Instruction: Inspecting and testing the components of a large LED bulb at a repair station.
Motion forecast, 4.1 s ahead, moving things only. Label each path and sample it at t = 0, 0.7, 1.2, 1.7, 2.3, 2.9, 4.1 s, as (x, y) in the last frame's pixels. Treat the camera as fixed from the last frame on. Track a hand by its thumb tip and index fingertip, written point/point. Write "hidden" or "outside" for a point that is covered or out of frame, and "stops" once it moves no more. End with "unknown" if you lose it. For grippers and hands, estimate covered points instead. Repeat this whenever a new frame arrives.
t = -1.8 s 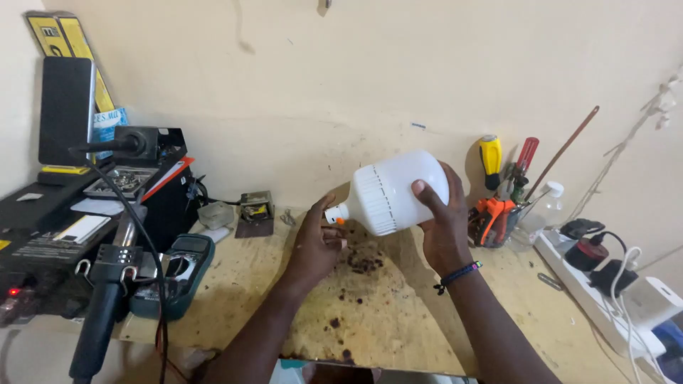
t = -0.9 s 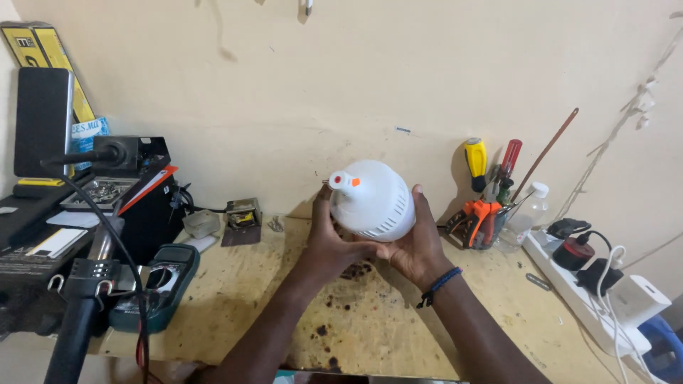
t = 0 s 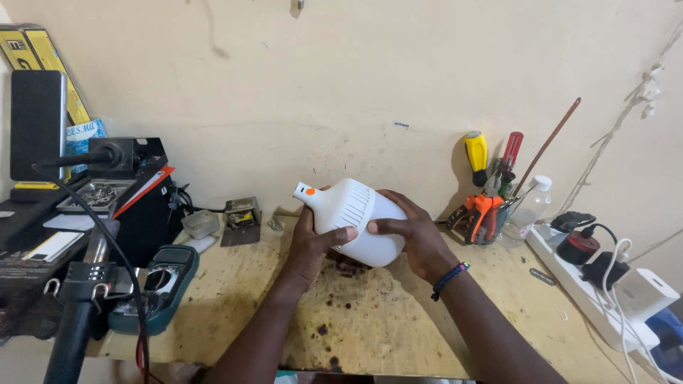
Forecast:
large white LED bulb: (357, 221) (355, 218) (354, 221) (351, 222) (351, 222) (355, 207) (356, 222)
left hand: (360, 228)/(336, 191) (360, 223)/(335, 194) (352, 222)/(332, 189) (350, 219)/(329, 187) (347, 216)/(329, 187) (346, 210)/(333, 189) (330, 204)/(325, 177)
right hand: (358, 225)/(371, 188) (358, 223)/(376, 190) (345, 230)/(357, 193) (342, 235)/(355, 192) (342, 232)/(353, 192) (355, 242)/(376, 180) (383, 238)/(373, 191)

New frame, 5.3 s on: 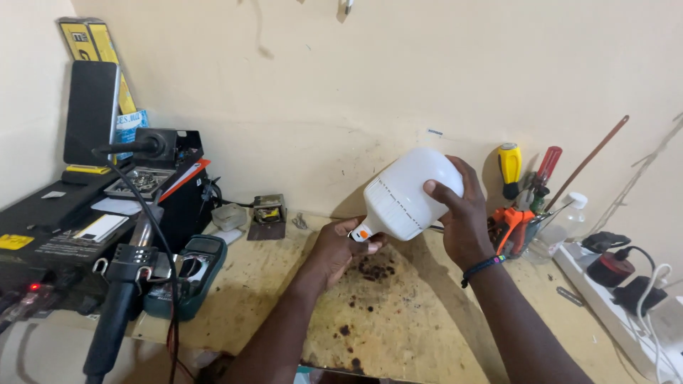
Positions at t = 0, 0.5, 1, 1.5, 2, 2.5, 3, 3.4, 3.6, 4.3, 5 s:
large white LED bulb: (410, 196) (402, 220) (398, 228) (408, 235) (409, 231) (405, 229) (404, 229) (402, 227) (396, 227) (399, 236) (398, 228)
long red-handled screwdriver: (546, 166) (546, 166) (546, 166) (552, 163) (553, 160) (550, 160) (550, 158) (564, 104) (564, 119) (464, 217) (457, 242)
left hand: (378, 252)/(374, 221) (373, 258)/(364, 253) (374, 253)/(361, 235) (368, 247)/(356, 221) (367, 244)/(355, 219) (365, 237)/(350, 221) (364, 243)/(356, 221) (365, 243)/(355, 224) (357, 234)/(348, 218) (356, 242)/(346, 224) (380, 209)/(361, 223)
right hand: (426, 182)/(449, 155) (429, 204)/(425, 192) (508, 176)/(508, 183) (539, 174)/(565, 164) (534, 171)/(553, 162) (536, 172)/(550, 164) (545, 171)/(552, 164) (552, 114)/(564, 105) (550, 126)/(555, 123) (466, 198)/(474, 194) (440, 230)/(432, 232)

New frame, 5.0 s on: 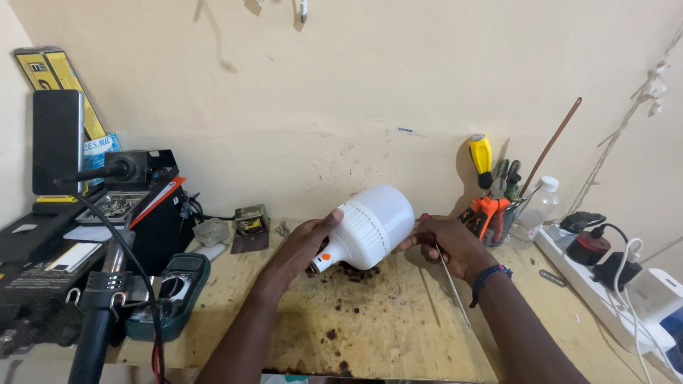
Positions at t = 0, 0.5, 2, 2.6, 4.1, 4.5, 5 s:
large white LED bulb: (369, 227) (330, 201) (307, 206) (315, 200) (326, 204) (324, 212) (313, 205)
long red-handled screwdriver: (432, 235) (422, 227) (368, 268) (418, 257) (417, 255) (416, 257) (359, 268)
left hand: (346, 210)/(336, 225) (325, 212)/(325, 199) (270, 204)/(309, 193) (271, 204)/(329, 204) (287, 204)/(336, 212) (285, 206)/(321, 200) (278, 217)/(309, 200)
right hand: (415, 225)/(408, 227) (413, 203)/(409, 205) (337, 275)/(347, 269) (343, 273)/(352, 276) (340, 286)/(347, 285) (331, 287)/(342, 280) (348, 272)/(360, 271)

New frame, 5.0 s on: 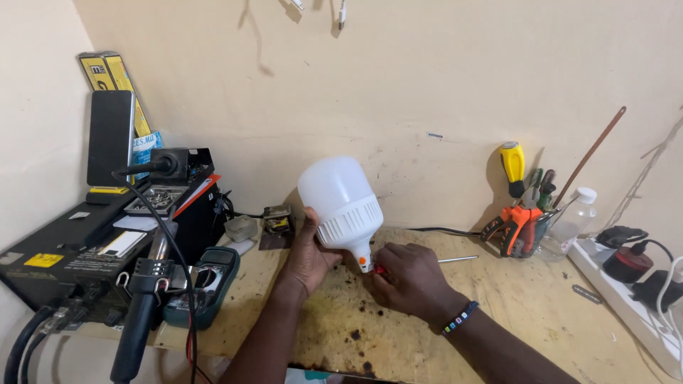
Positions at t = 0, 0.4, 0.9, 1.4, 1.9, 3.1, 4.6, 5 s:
large white LED bulb: (341, 206) (333, 209) (335, 213) (327, 212) stops
long red-handled screwdriver: (384, 270) (399, 254) (384, 266) (407, 230) (457, 206) (451, 212) stops
left hand: (308, 215)/(336, 201) (311, 200)/(324, 197) (323, 201)/(320, 190) (322, 206)/(317, 193) (317, 213)/(315, 197) (323, 210)/(316, 195) (329, 212)/(317, 193) (329, 212)/(317, 192)
right hand: (372, 273)/(384, 273) (388, 257)/(391, 253) (371, 273)/(376, 264) (394, 233)/(389, 219) (457, 195)/(477, 179) (446, 203)/(460, 197) (458, 192)/(444, 188) (458, 188)/(445, 198)

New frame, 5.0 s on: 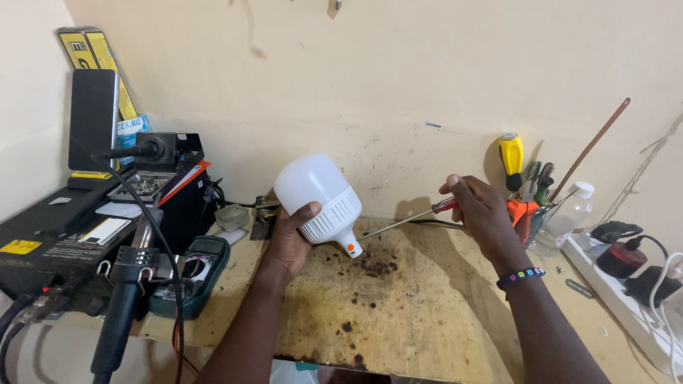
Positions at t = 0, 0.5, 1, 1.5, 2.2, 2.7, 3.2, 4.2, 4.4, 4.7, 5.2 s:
right hand: (455, 179)/(441, 189) (449, 185)/(441, 186) (451, 185)/(442, 182) (455, 187)/(444, 183) (451, 193)/(444, 181) (452, 189)/(443, 179) (451, 185)/(443, 178) (443, 191)/(443, 179) (455, 184)/(442, 182) (452, 198)/(444, 185) (450, 197)/(443, 177)

